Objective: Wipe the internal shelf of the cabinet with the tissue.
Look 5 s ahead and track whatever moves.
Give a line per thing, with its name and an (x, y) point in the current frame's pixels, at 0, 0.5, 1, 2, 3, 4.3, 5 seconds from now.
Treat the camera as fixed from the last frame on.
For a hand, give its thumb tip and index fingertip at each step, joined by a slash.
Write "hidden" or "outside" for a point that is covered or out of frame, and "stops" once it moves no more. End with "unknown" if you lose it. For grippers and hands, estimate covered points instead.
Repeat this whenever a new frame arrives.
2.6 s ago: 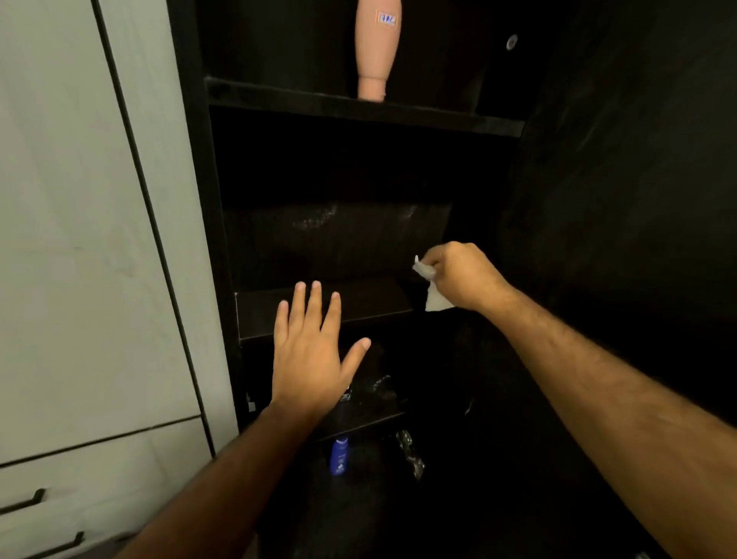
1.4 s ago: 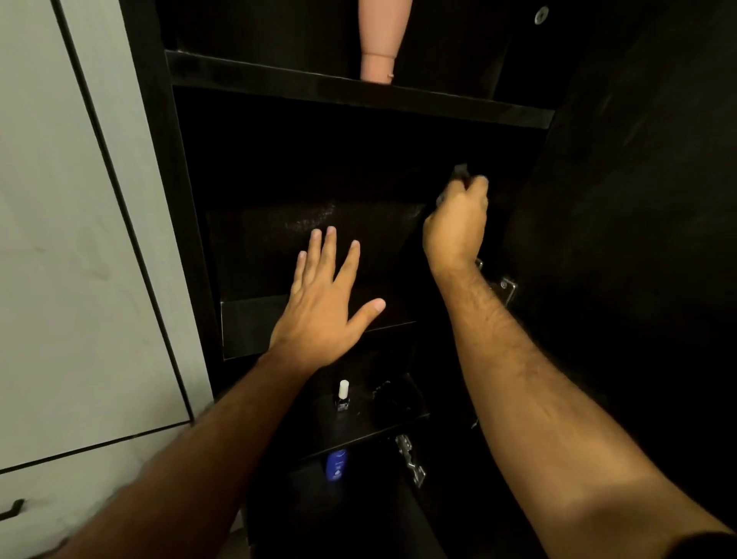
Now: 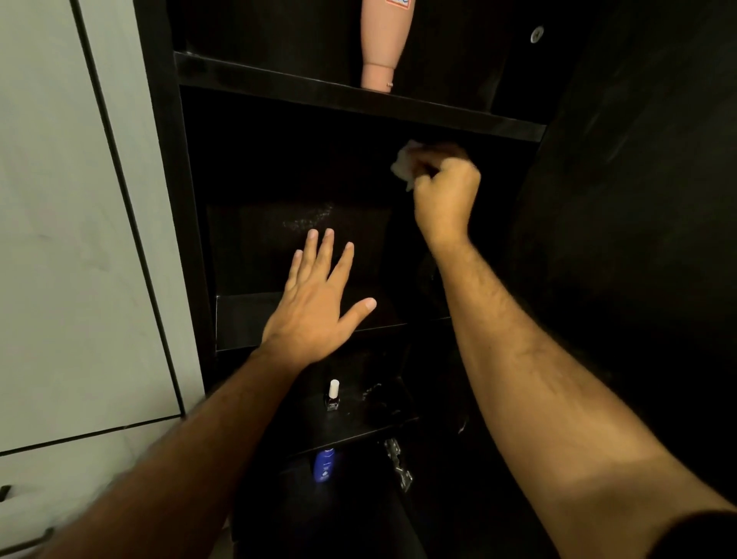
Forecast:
white tissue: (407, 164) (446, 168) (442, 222) (415, 147) (404, 139) (368, 193) (353, 212)
left hand: (373, 295)/(348, 237) (372, 296)/(347, 239) (372, 296)/(344, 238) (356, 272)/(319, 222) (361, 275)/(311, 221) (325, 294)/(277, 243) (332, 306)/(291, 248)
right hand: (421, 175)/(416, 164) (462, 171)/(455, 167) (413, 253)/(436, 225) (425, 156)/(430, 145) (415, 148)/(418, 145) (376, 189)/(374, 186) (361, 206)/(358, 204)

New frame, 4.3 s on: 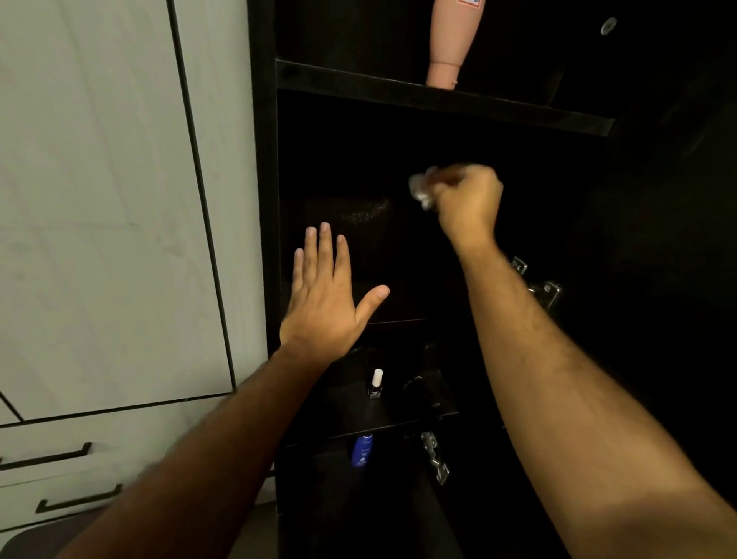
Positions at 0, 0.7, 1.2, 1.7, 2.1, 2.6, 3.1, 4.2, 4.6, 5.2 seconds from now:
white tissue: (423, 188) (407, 206) (374, 202) (414, 133) (359, 150) (379, 200) (320, 148) (327, 133) (281, 189) (288, 266)
left hand: (382, 282)/(337, 234) (389, 294)/(350, 239) (343, 220)/(297, 126) (292, 194)/(251, 117) (276, 205)/(250, 130) (288, 208)/(247, 135) (288, 213)/(249, 146) (279, 217)/(229, 149) (281, 220)/(239, 154) (273, 219)/(242, 162)
right hand: (431, 184)/(429, 181) (416, 200)/(412, 199) (366, 220)/(364, 213) (417, 124)/(427, 118) (360, 159)/(363, 159) (379, 202)/(386, 208) (318, 150)/(322, 151) (319, 127)/(323, 118) (284, 181)/(284, 175) (286, 284)/(285, 292)

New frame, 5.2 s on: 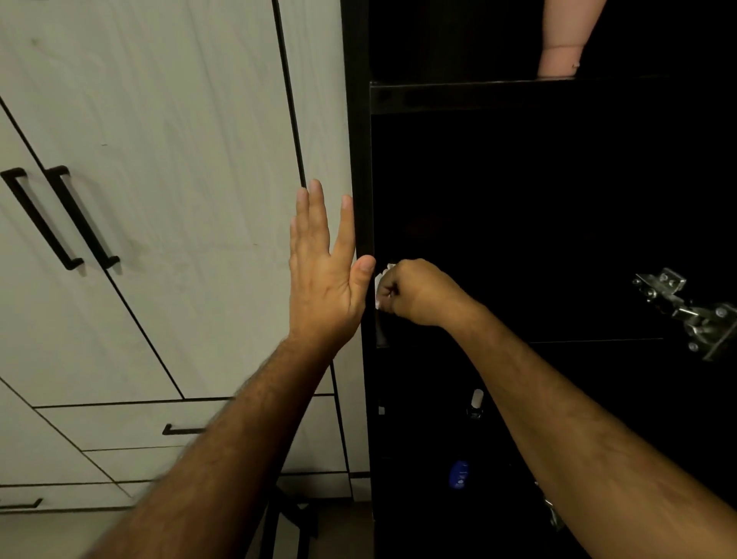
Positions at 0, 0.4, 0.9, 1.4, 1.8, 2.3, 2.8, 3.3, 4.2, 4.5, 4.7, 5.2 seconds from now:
white tissue: (383, 281) (391, 284) (380, 239) (378, 246) (375, 183) (391, 181) (383, 146) (395, 200) (390, 304) (398, 324) (467, 319) (575, 351)
left hand: (368, 242)/(340, 187) (362, 249)/(341, 201) (358, 253)/(326, 205) (352, 249)/(298, 200) (348, 232)/(290, 182) (346, 242)/(287, 192) (347, 243)/(289, 193) (349, 246)/(278, 191) (349, 253)/(283, 200) (360, 264)/(309, 202) (390, 281)/(348, 214) (528, 323)/(523, 270)
right hand: (381, 300)/(380, 308) (402, 276)/(414, 287) (385, 249)/(375, 228) (386, 255)/(377, 234) (378, 180)/(360, 153) (419, 201)/(380, 147) (412, 162)/(364, 125) (408, 235)/(381, 188) (351, 351)/(376, 294) (366, 380)/(384, 311) (436, 361)/(459, 305) (572, 348)/(566, 347)

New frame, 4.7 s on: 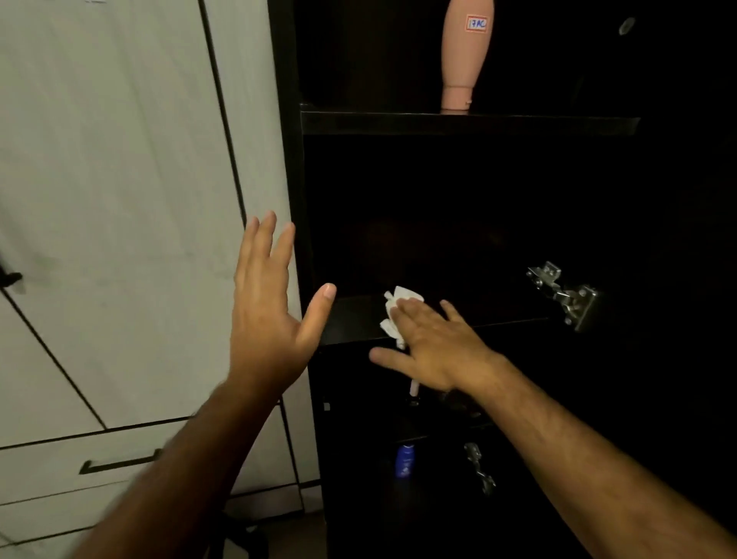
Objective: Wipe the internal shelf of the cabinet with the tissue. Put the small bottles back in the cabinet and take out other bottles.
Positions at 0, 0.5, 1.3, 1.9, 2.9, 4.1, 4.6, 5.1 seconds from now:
white tissue: (398, 312) (486, 333) (552, 162) (554, 175) (492, 309) (505, 440) (400, 481) (232, 554)
left hand: (326, 280)/(285, 221) (443, 309)/(439, 266) (476, 287)/(474, 265) (479, 295)/(480, 274) (474, 292)/(478, 280) (456, 419)/(461, 407) (402, 486)/(398, 474) outside/(214, 556)
right hand: (373, 351)/(391, 302) (483, 331)/(480, 331) (561, 193)/(564, 191) (554, 230)/(558, 182) (508, 325)/(485, 296) (513, 443)/(510, 429) (403, 480)/(400, 472) (236, 553)/(233, 548)

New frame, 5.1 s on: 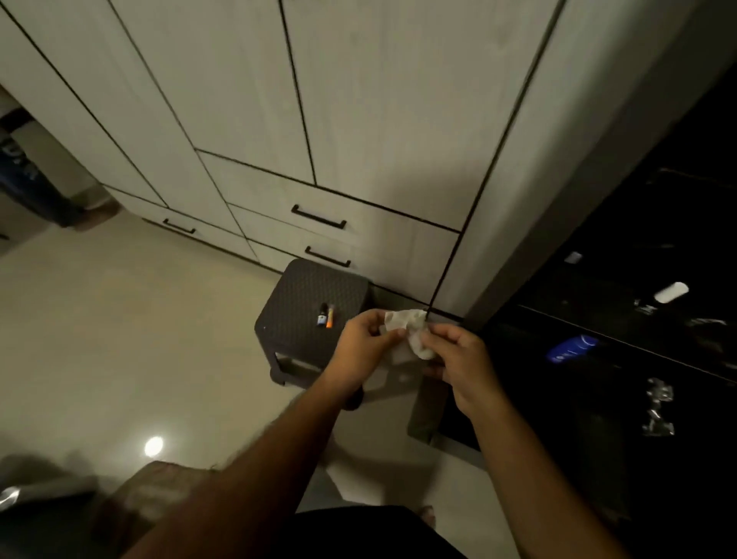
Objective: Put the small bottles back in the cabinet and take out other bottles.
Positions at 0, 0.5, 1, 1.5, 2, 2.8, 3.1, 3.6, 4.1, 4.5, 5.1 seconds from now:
white tissue: (409, 330) (306, 318) (298, 323) (298, 303) stops
small black-capped bottle with blue and white label: (322, 315) (322, 315) (322, 315) (322, 315) (324, 311) (324, 307) (330, 305) (405, 296) (598, 317) outside outside
orange lip balm tube: (330, 316) (330, 316) (330, 316) (331, 316) (331, 315) (331, 309) (357, 305) (471, 311) (688, 364) outside outside
left hand: (402, 332)/(402, 324) (289, 310)/(291, 303) (286, 313)/(287, 308) (286, 291)/(285, 287) (324, 314)/(320, 315) (320, 311)/(321, 304) (329, 311)/(328, 301) (406, 311)/(410, 294) (586, 333)/(606, 310) outside outside
right hand: (418, 332)/(416, 327) (309, 314)/(311, 313) (301, 316)/(304, 319) (319, 298)/(320, 296) (330, 312)/(330, 319) (331, 312)/(329, 310) (354, 311)/(357, 306) (467, 318)/(471, 310) (677, 376)/(686, 361) outside outside

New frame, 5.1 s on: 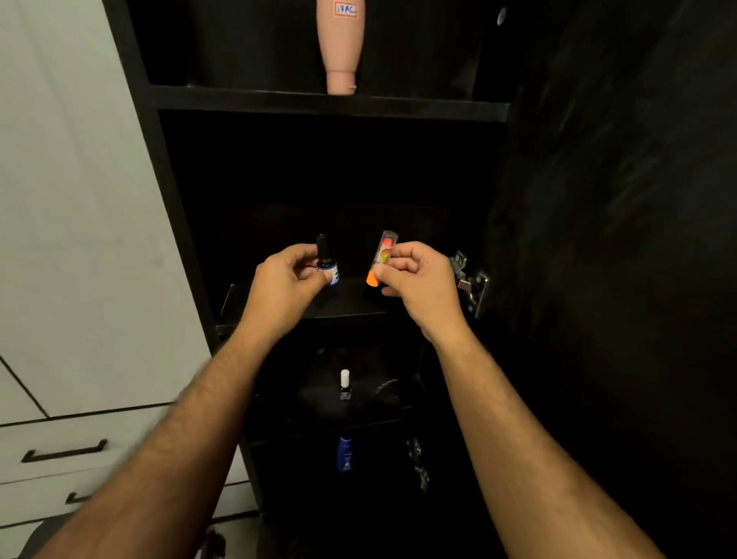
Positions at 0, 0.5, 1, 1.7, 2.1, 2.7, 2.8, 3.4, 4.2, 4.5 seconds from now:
small black-capped bottle with blue and white label: (326, 262) (321, 266) (316, 273) (315, 273) (315, 273) (315, 273) (315, 273) (315, 273) hidden hidden
dark nail polish bottle with white cap: (346, 385) (346, 385) (346, 385) (346, 385) (346, 385) (346, 385) (346, 385) (334, 385) (161, 538) (78, 551)
left hand: (330, 271)/(324, 247) (325, 272)/(321, 258) (318, 280)/(311, 265) (308, 281)/(299, 262) (322, 374)/(325, 359) (326, 396)/(333, 386) (327, 399)/(335, 390) (327, 397)/(328, 388) outside/(161, 553) outside
right hand: (376, 267)/(381, 254) (368, 269)/(370, 259) (367, 276)/(369, 267) (383, 277)/(385, 269) (364, 360)/(362, 360) (364, 398)/(362, 386) (361, 398)/(359, 388) (344, 397)/(341, 396) (180, 550)/(171, 554) outside

